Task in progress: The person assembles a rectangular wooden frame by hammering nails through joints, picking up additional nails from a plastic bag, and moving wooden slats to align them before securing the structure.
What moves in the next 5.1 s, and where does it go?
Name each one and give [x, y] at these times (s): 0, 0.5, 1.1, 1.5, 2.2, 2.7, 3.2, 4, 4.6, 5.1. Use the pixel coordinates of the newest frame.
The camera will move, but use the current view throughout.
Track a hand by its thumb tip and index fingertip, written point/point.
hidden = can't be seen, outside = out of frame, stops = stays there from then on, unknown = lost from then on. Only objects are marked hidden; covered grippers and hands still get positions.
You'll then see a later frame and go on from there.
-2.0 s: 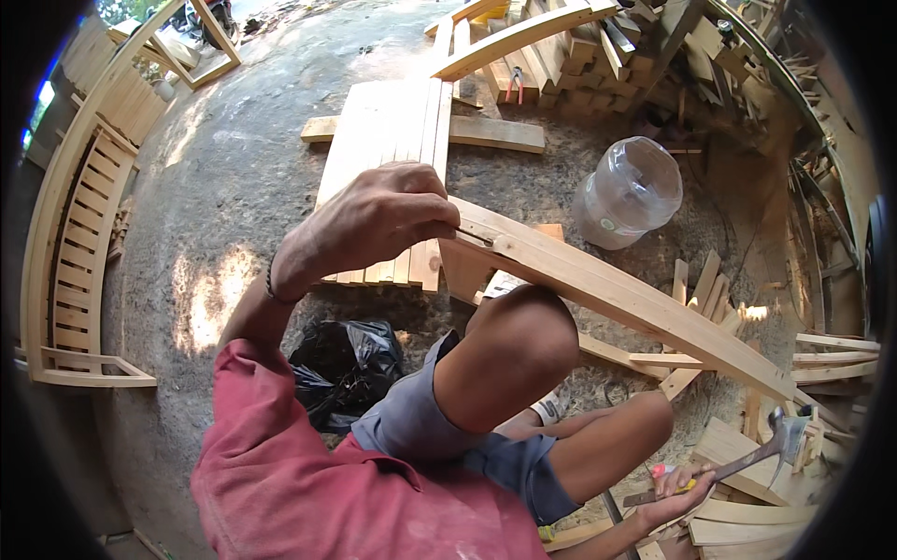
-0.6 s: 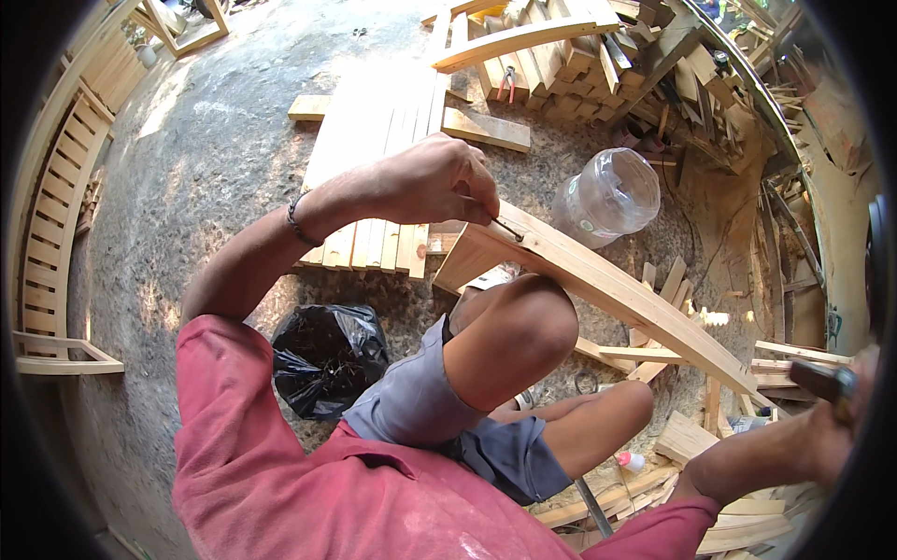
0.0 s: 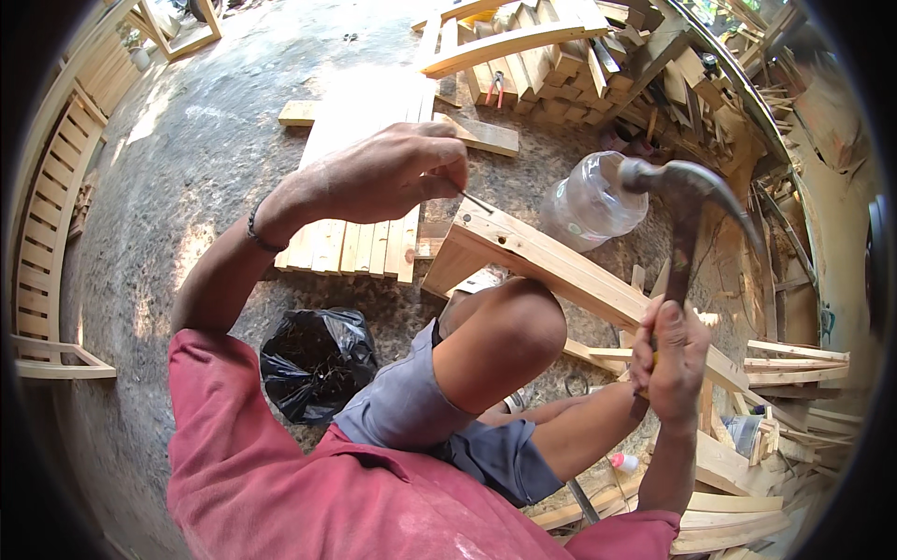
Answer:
claw hammer: [684, 231] [563, 241] [612, 165] [534, 234] [695, 404] hidden hidden hidden hidden hidden
wooden frame with curved rail: [589, 287] [589, 287] [589, 287] [589, 287] [589, 287] [653, 336] [684, 285] [654, 290] [741, 331] [653, 328]
long steel nail: [475, 202] [455, 211] [458, 211] [465, 214] [583, 189] [689, 305] hidden hidden [690, 145] hidden
left hand: [454, 187]/[452, 185] [422, 206]/[440, 202] [414, 198]/[439, 201] [416, 203]/[432, 203] [584, 209]/[529, 185] [674, 349]/[660, 306] [735, 285]/[712, 236] [760, 256]/[733, 209] [695, 250]/[703, 139] [541, 289]/[528, 254]
right hand: [672, 301]/[646, 325] [579, 306]/[576, 334] [602, 273]/[603, 274] [562, 275]/[568, 286] [669, 434]/[652, 438] [498, 425]/[492, 432] [715, 377]/[691, 365] [785, 170]/[775, 168] [822, 353]/[810, 301] [709, 367]/[695, 310]

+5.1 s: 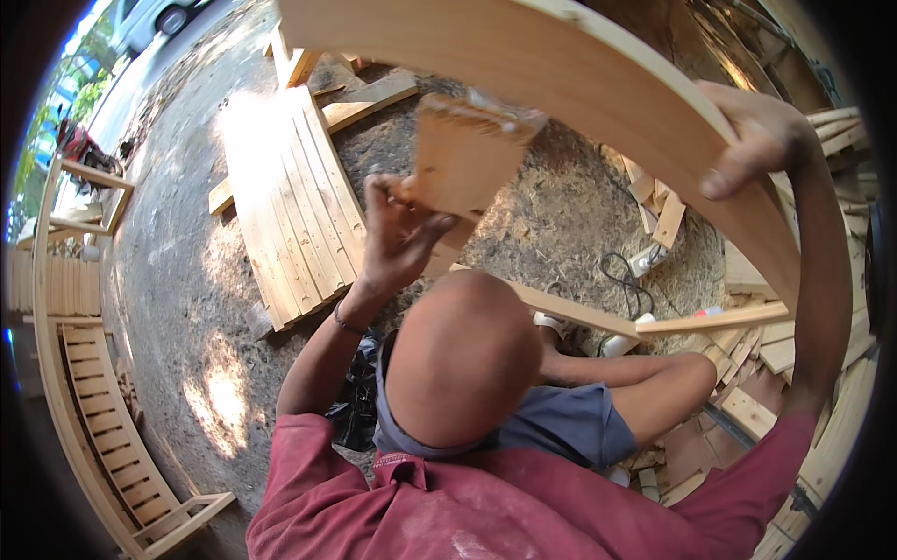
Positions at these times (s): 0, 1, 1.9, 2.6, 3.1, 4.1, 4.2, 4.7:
wooden frame with curved rail: [617, 182] [548, 130] [501, 137] [521, 149] [496, 136] [450, 134] [447, 136] [444, 128]
steel nail: hidden hidden [432, 104] [383, 121] [382, 100] [407, 106] [409, 102] [409, 90]
steel nail: hidden hidden [392, 112] [345, 130] [341, 110] [371, 107] [374, 108] [378, 95]
left hand: [451, 219]/[409, 195] [492, 217]/[467, 196] [412, 213]/[390, 207] [372, 185]/[357, 140] [370, 180]/[367, 134] [398, 180]/[383, 129] [401, 187]/[393, 128] [387, 172]/[365, 133]
right hand: [711, 204]/[654, 128] [655, 119]/[630, 106] [530, 133]/[532, 119] [544, 140]/[573, 104] [532, 123]/[561, 83] [392, 97]/[389, 81] [399, 113]/[393, 92] [398, 71]/[400, 62]

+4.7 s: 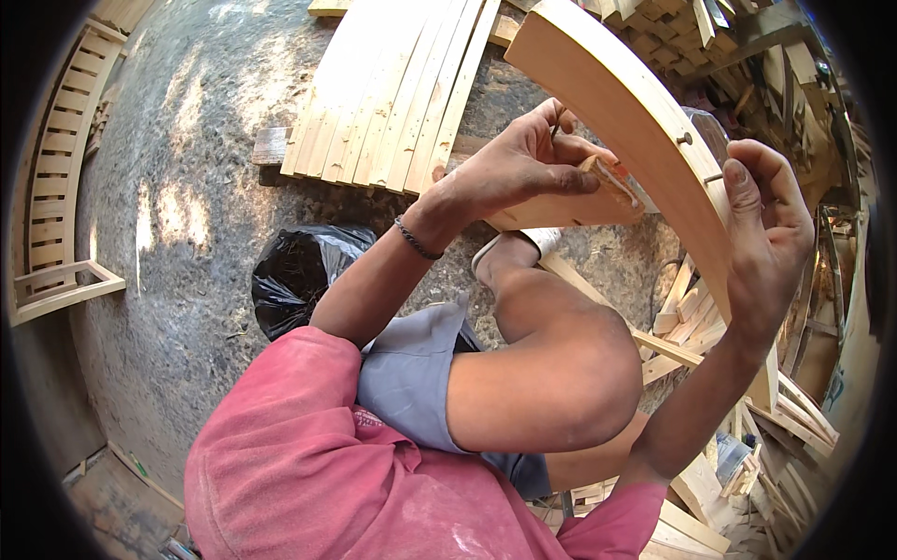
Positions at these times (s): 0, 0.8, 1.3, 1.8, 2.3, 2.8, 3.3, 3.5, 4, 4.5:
wooden frame with curved rail: [659, 196] [684, 204] [676, 199] [691, 176] [676, 159] [577, 155] [572, 166] [571, 165] [635, 164] [691, 158]
long steel nail: [556, 123] [547, 121] [554, 112] [564, 77] [587, 33] hidden hidden hidden hidden hidden
steel nail: [713, 178] [711, 172] [739, 153] [741, 109] hidden hidden hidden hidden hidden [684, 153]
steel nail: [684, 139] [690, 133] [690, 125] [695, 85] hidden hidden hidden hidden hidden [665, 38]
left hand: [595, 185]/[597, 117] [582, 178]/[581, 120] [592, 161]/[572, 123] [618, 118]/[579, 97] [641, 65]/[606, 51] [628, 34]/[591, 11] [550, 236]/[550, 224] [546, 235]/[544, 234] [558, 214]/[561, 208] [613, 62]/[618, 44]
right hand: [731, 162]/[730, 148] [730, 158]/[728, 139] [700, 127]/[706, 111] [700, 90]/[705, 67] [681, 39]/[686, 26] [644, 17]/[645, 18] [661, 35]/[663, 37] [666, 38]/[669, 40] [711, 120]/[705, 121] [660, 104]/[652, 91]

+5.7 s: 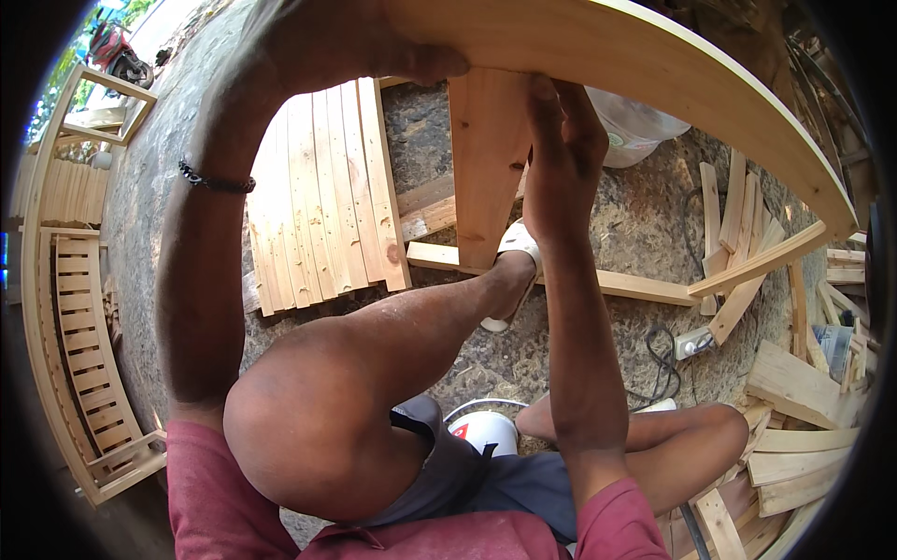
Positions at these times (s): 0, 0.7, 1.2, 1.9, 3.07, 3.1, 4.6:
wooden frame with curved rail: [610, 105] [630, 120] [666, 185] [661, 201] [694, 229] [699, 234] [692, 232]
long steel nail: hidden outside [421, 37] [407, 61] [411, 76] [420, 76] [440, 75]
left hand: [444, 74]/[435, 3] [420, 98]/outside [437, 177]/[355, 57] [437, 186]/[349, 75] [447, 199]/[338, 97] [453, 201]/[345, 95] [443, 211]/[352, 100]
right hand: [537, 77]/[523, 60] [539, 109]/[531, 84] [533, 193]/[523, 159] [525, 208]/[518, 178] [678, 427]/[672, 416] [696, 433]/[690, 422] unknown

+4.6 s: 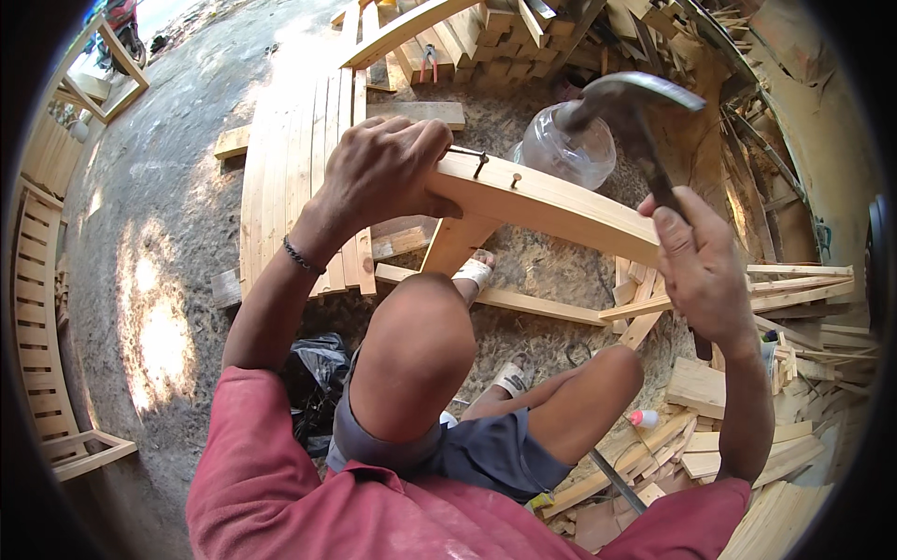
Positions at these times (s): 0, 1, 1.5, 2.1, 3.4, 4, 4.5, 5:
claw hammer: [650, 154] [790, 235] [781, 245] [773, 258] [592, 188] [835, 259] [837, 269] [831, 270]
long steel nail: [467, 151] [468, 152] [461, 158] [467, 165] [469, 136] [463, 119] stops
left hand: [453, 214]/[428, 152] [454, 212]/[429, 149] [448, 216]/[422, 155] [459, 216]/[436, 153] [437, 209]/[435, 149] [466, 138]/[427, 145] [463, 131]/[429, 145] [456, 129]/[430, 142]
right hand: [660, 211]/[647, 221] [785, 185]/[767, 166] [798, 181]/[775, 173] [796, 212]/[768, 183] [612, 255]/[602, 253] [834, 202]/[807, 177] [782, 241]/[762, 228] unknown

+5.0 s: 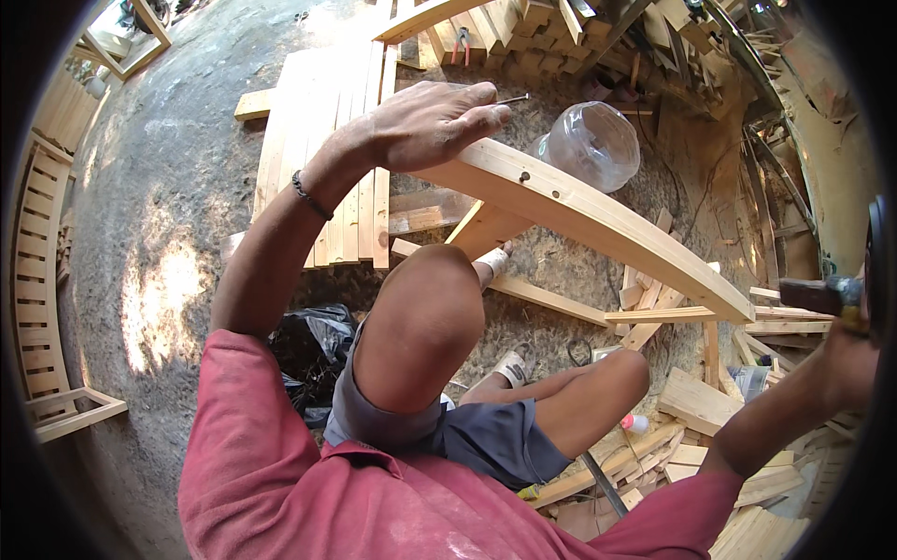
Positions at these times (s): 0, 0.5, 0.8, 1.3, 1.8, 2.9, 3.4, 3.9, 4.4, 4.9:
claw hammer: [834, 293] [826, 291] [718, 125] [778, 269] [585, 192] [643, 231] [616, 214] [832, 317] [677, 202] [610, 189]
wooden frame with curved rail: [577, 227] [578, 225] [573, 223] [576, 228] [598, 235] stops
long steel nail: [510, 99] [508, 97] [500, 97] [506, 100] [510, 127] [533, 183] [535, 183] [529, 179] [520, 166] [503, 164]
left hand: [503, 111]/[470, 120] [500, 113]/[483, 114] [481, 113]/[474, 115] [479, 111]/[471, 112] [491, 125]/[483, 130] [509, 172]/[518, 164] [510, 168]/[513, 163] [499, 165]/[506, 159] [496, 149]/[498, 145] [474, 151]/[482, 146]

